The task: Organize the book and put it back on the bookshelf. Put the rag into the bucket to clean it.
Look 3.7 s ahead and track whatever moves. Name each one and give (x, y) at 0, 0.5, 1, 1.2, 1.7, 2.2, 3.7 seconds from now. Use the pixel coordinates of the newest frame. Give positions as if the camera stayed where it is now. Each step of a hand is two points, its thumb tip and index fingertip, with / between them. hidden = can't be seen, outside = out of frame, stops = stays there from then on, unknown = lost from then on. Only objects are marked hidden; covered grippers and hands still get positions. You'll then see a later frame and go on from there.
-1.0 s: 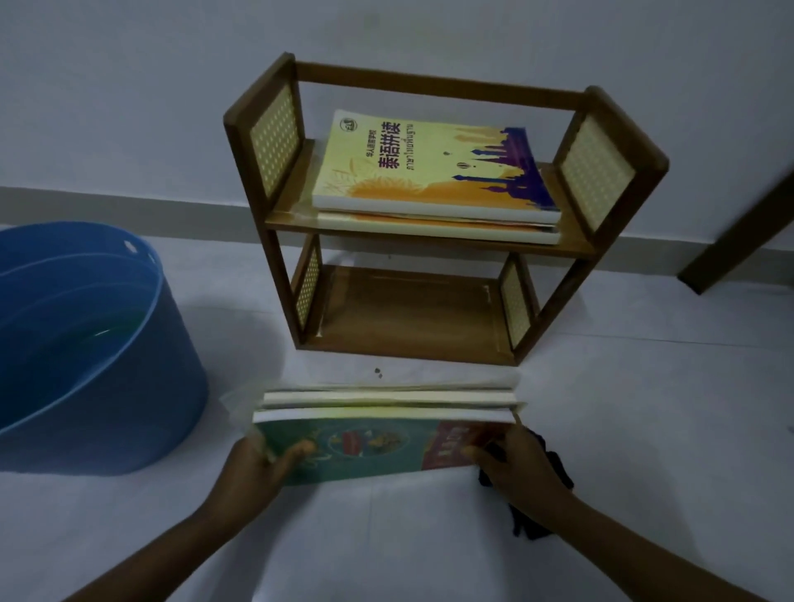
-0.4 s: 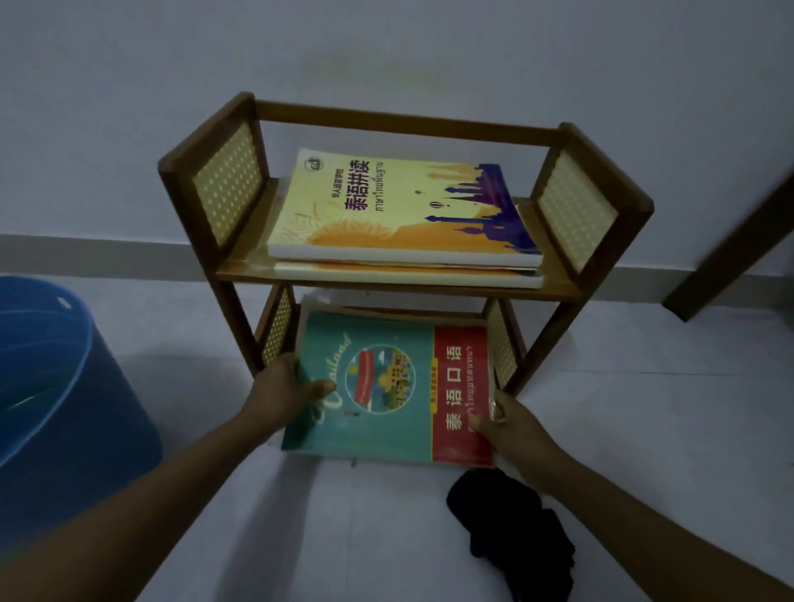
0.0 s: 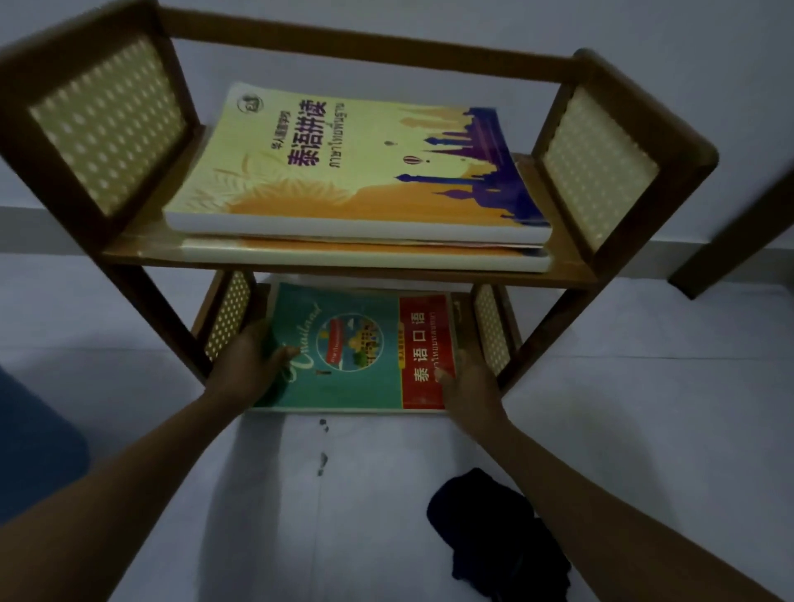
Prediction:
dark blue rag: (499, 536) (499, 536) (494, 568) (477, 567) (298, 472) outside outside
left hand: (295, 348)/(284, 331) (285, 390)/(279, 343) (366, 514)/(348, 444) (405, 572)/(373, 465) (217, 454)/(156, 388) unknown
right hand: (434, 365)/(441, 351) (438, 392)/(446, 353) (470, 544)/(480, 521) (455, 565)/(465, 526) (281, 371)/(310, 379) unknown

